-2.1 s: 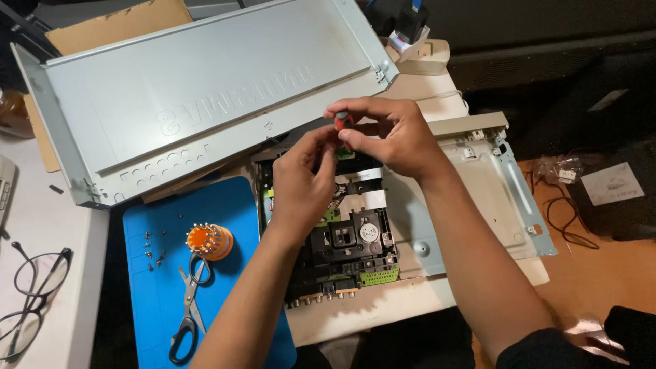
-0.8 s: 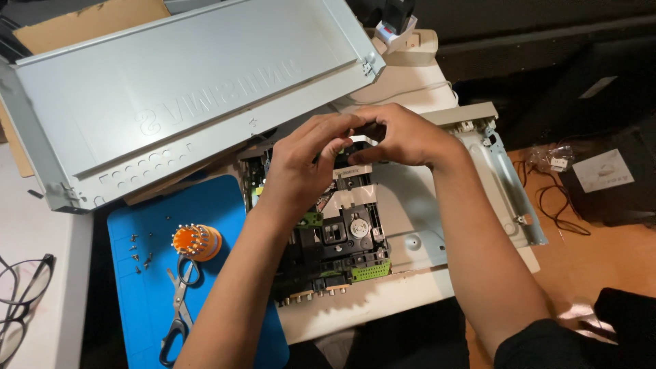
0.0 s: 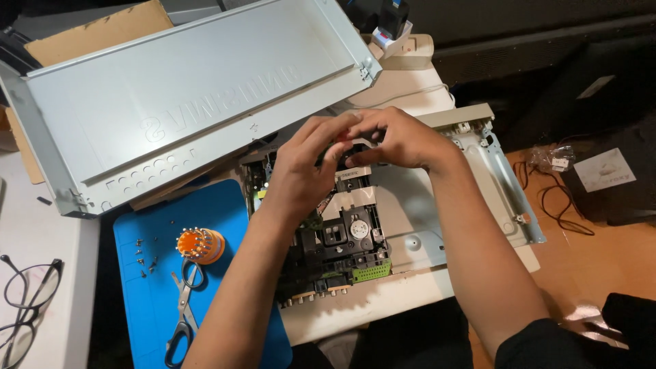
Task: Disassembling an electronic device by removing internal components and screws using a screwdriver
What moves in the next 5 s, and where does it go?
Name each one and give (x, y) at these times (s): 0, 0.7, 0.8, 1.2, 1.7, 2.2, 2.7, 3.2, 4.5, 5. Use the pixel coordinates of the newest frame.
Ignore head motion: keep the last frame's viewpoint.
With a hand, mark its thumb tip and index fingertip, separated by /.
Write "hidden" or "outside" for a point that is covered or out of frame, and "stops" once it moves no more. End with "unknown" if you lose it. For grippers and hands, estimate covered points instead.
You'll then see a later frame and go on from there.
left hand: (347, 139)/(359, 113) (350, 141)/(354, 116) (350, 140)/(354, 117) (343, 135)/(352, 100) (353, 140)/(351, 114) (343, 136)/(356, 103) (350, 137)/(353, 111) (357, 143)/(359, 119) (348, 138)/(356, 109) (352, 139)/(353, 118)

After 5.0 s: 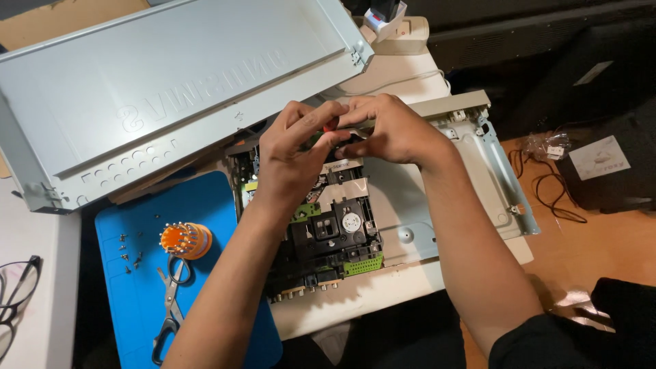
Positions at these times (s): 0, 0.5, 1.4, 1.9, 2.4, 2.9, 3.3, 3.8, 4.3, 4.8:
red-handled screwdriver: (330, 125) (319, 110) (252, 159) (252, 152) (251, 129) (322, 112) (319, 115) (323, 114) (341, 122) (336, 126)
left hand: (342, 130)/(342, 107) (320, 117)/(328, 84) (287, 167)/(268, 136) (286, 161)/(277, 136) (263, 141)/(280, 108) (325, 120)/(328, 96) (323, 119)/(322, 89) (327, 120)/(332, 91) (343, 129)/(355, 106) (348, 131)/(349, 102)
right hand: (339, 158)/(322, 136) (337, 158)/(329, 141) (338, 157)/(328, 127) (344, 155)/(335, 124) (342, 156)/(327, 126) (339, 158)/(330, 126) (344, 156)/(329, 131) (339, 156)/(328, 132) (342, 159)/(337, 139) (347, 157)/(335, 137)

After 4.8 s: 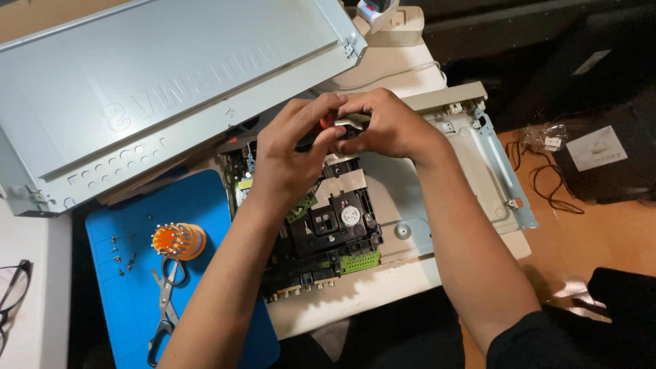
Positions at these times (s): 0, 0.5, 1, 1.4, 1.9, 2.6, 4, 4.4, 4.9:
red-handled screwdriver: (328, 120) (328, 118) (321, 118) (320, 120) hidden hidden (324, 124) (320, 116) (312, 122)
left hand: (341, 125)/(341, 94) (336, 124)/(340, 96) (334, 122)/(330, 98) (334, 123)/(331, 99) (333, 126)/(344, 111) (330, 120)/(340, 99) (337, 123)/(341, 97) (330, 120)/(329, 93) (330, 120)/(323, 101)
right hand: (341, 151)/(329, 131) (335, 153)/(329, 135) (333, 150)/(320, 127) (331, 153)/(327, 132) (329, 144)/(337, 134) (329, 135)/(330, 129) stops

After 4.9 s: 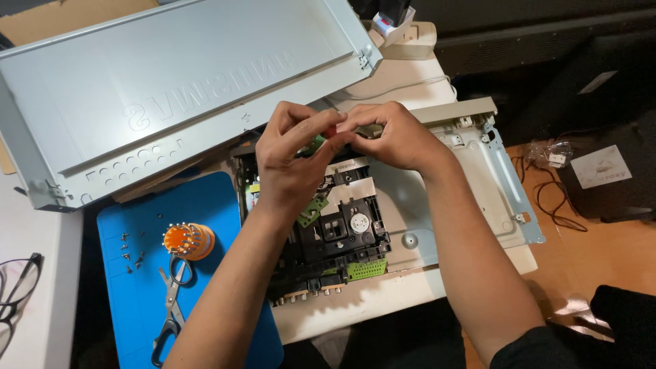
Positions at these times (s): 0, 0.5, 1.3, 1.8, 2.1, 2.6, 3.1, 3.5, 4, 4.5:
left hand: (347, 130)/(342, 110) (343, 125)/(352, 100) (342, 128)/(338, 111) (347, 131)/(346, 109) (342, 131)/(336, 109) (346, 129)/(347, 110) (346, 132)/(349, 113) (348, 129)/(346, 114) (340, 128)/(332, 85) (339, 129)/(343, 106)

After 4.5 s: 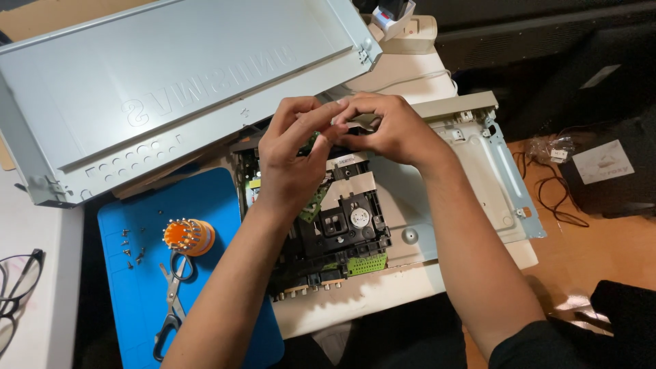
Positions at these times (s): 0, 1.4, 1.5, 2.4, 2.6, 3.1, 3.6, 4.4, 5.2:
red-handled screwdriver: (336, 125) (298, 109) (297, 109) (288, 106) (285, 106) (281, 119) (289, 127) (302, 139) (99, 257)
left hand: (338, 123)/(342, 99) (314, 111)/(301, 91) (313, 111)/(300, 91) (300, 108)/(289, 85) (301, 110)/(287, 84) (295, 126)/(295, 116) (310, 141)/(306, 137) (321, 127)/(321, 122) (141, 238)/(141, 230)
right hand: (335, 140)/(337, 131) (333, 138)/(329, 132) (334, 139)/(328, 133) (326, 143)/(333, 130) (324, 142)/(329, 132) (333, 140)/(327, 134) (330, 140)/(333, 131) (326, 118)/(323, 117) (314, 154)/(307, 128)

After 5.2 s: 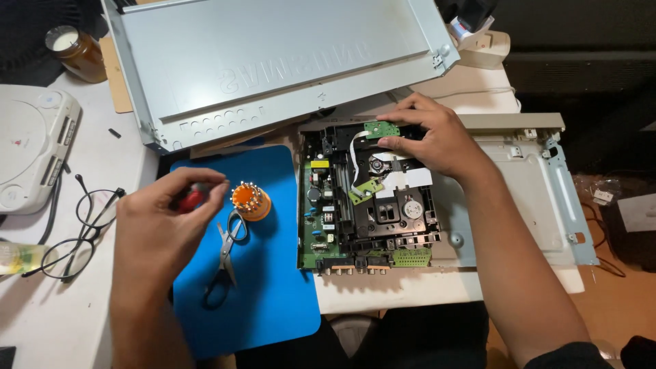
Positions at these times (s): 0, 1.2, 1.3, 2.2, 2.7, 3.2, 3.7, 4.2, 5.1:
red-handled screwdriver: (191, 200) (193, 204) (245, 212) (325, 186) (324, 181) (325, 177) (330, 184) (337, 191) (346, 197)
small dark green circuit board with ribbon cable: (381, 129) (387, 129) (388, 130) (393, 129) (390, 128) (383, 133) (386, 131) (393, 130) (402, 107)
small light green notched circuit board: (366, 191) (366, 191) (366, 191) (360, 169) (358, 161) (360, 157) (369, 168) (373, 173) (379, 174)
left hand: (227, 190)/(226, 183) (217, 181)/(219, 175) (276, 197)/(276, 184) (353, 184)/(349, 175) (350, 174)/(351, 160) (350, 167)/(354, 147) (350, 178)/(358, 161) (357, 187)/(366, 170) (372, 184)/(379, 159)
right hand: (381, 145)/(378, 120) (391, 139)/(385, 122) (391, 136)/(385, 120) (405, 127)/(393, 122) (392, 133)/(387, 122) (372, 148)/(370, 125) (378, 142)/(376, 127) (388, 119)/(383, 113) (411, 112)/(407, 84)

